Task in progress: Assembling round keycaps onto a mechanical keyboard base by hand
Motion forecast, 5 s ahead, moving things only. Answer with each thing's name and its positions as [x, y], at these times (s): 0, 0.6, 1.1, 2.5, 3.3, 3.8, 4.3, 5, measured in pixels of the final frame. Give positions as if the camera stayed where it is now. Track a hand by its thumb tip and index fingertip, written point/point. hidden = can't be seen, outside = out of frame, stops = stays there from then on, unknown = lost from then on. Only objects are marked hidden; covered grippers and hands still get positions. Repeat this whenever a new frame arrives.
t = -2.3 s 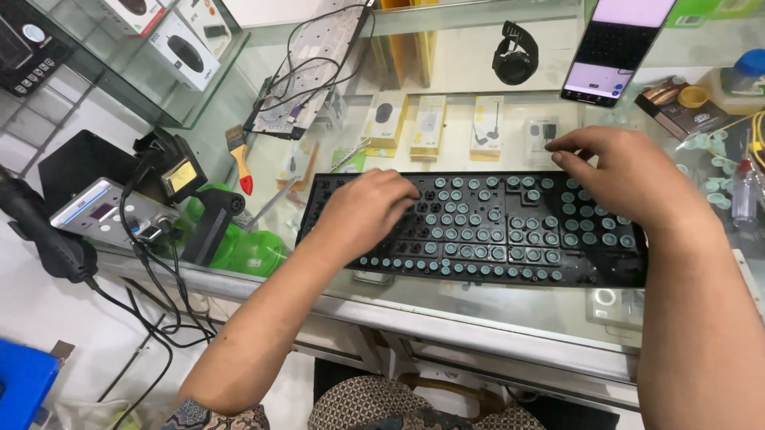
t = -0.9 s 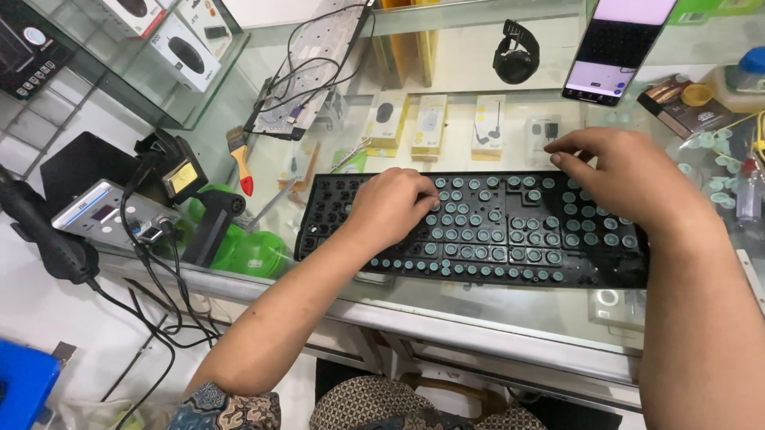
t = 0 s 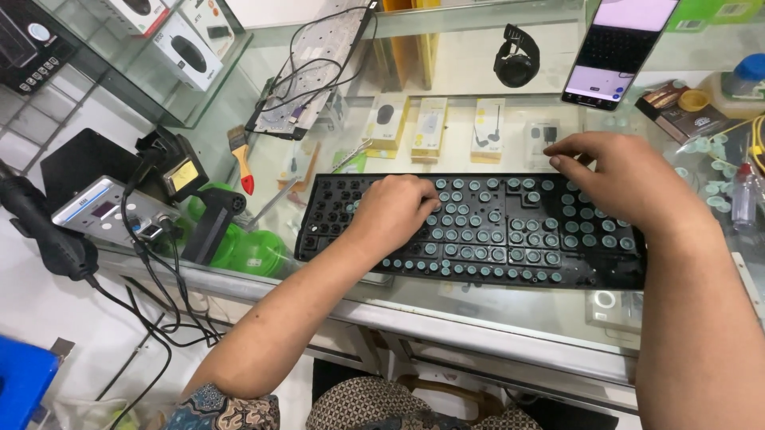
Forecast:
round teal keycap: hidden hidden hidden [369, 205] [418, 195] stops
left hand: [435, 203]/[435, 200] [356, 182]/[364, 177] [395, 184]/[397, 183] [363, 205]/[364, 200] [415, 190]/[417, 194] [400, 175]/[410, 177] [368, 206]/[367, 207] [349, 257]/[348, 265]

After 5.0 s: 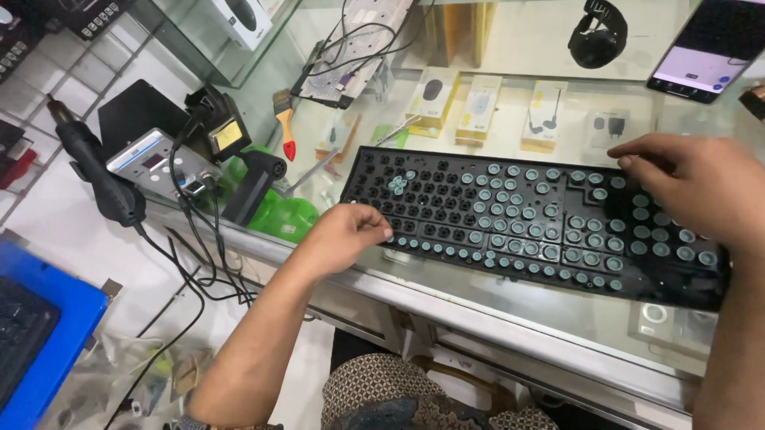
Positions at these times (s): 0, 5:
left hand: [390, 231]/[388, 239] [470, 360]/[461, 363]
right hand: [626, 160]/[615, 156] [432, 154]/[434, 148]

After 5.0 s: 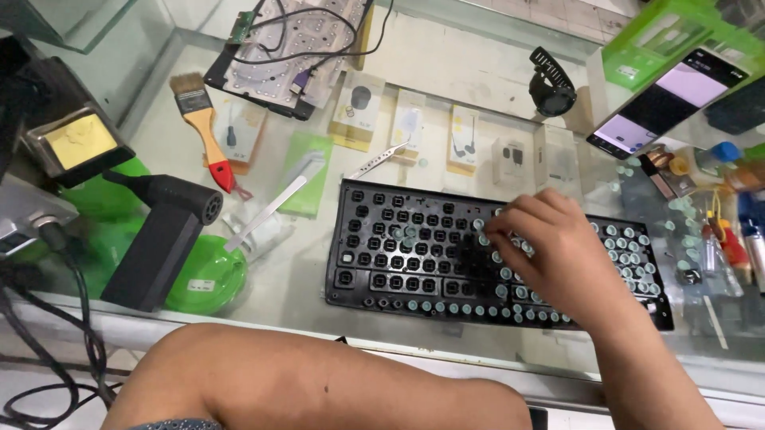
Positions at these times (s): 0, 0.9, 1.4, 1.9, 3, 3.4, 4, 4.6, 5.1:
right hand: [488, 237]/[491, 231] [446, 246]/[431, 231] [485, 244]/[485, 240] [505, 276]/[498, 271] [475, 264]/[474, 260] [493, 295]/[490, 290] [401, 241]/[402, 233] [467, 280]/[472, 280] [474, 299]/[475, 296]

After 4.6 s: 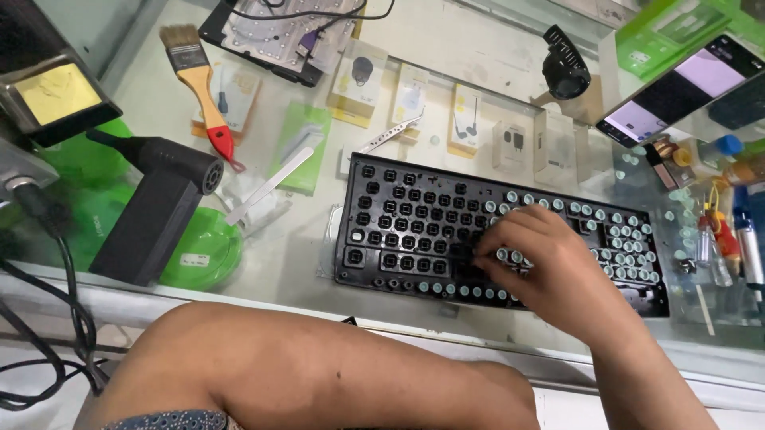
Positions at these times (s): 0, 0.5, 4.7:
right hand: [480, 261]/[486, 261] [484, 281]/[485, 278] [621, 185]/[611, 165]

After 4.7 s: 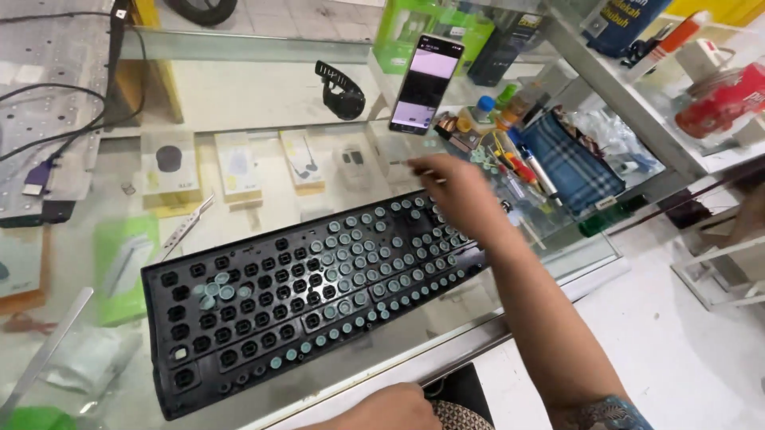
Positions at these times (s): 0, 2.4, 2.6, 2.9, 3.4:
right hand: [424, 185]/[409, 172] [406, 197]/[393, 181] [499, 182]/[485, 170] [511, 178]/[497, 176] [491, 180]/[479, 171]

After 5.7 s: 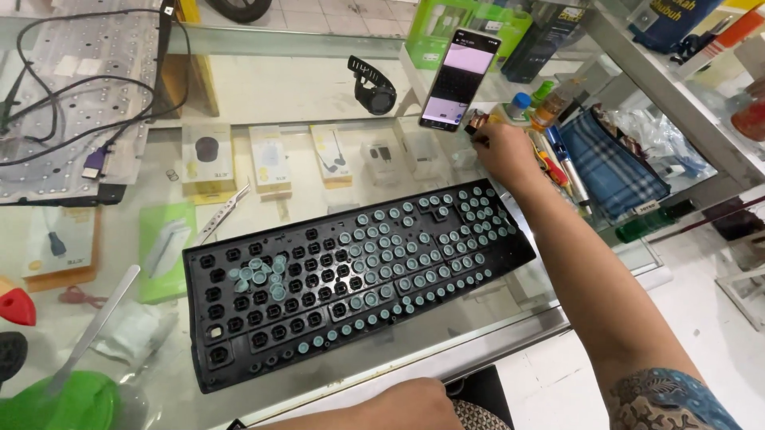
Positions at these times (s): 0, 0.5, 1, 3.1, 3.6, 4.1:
right hand: [478, 149]/[474, 141] [466, 153]/[461, 136] [453, 159]/[442, 143] [318, 244]/[310, 232] [321, 227]/[316, 216] [334, 207]/[316, 193]

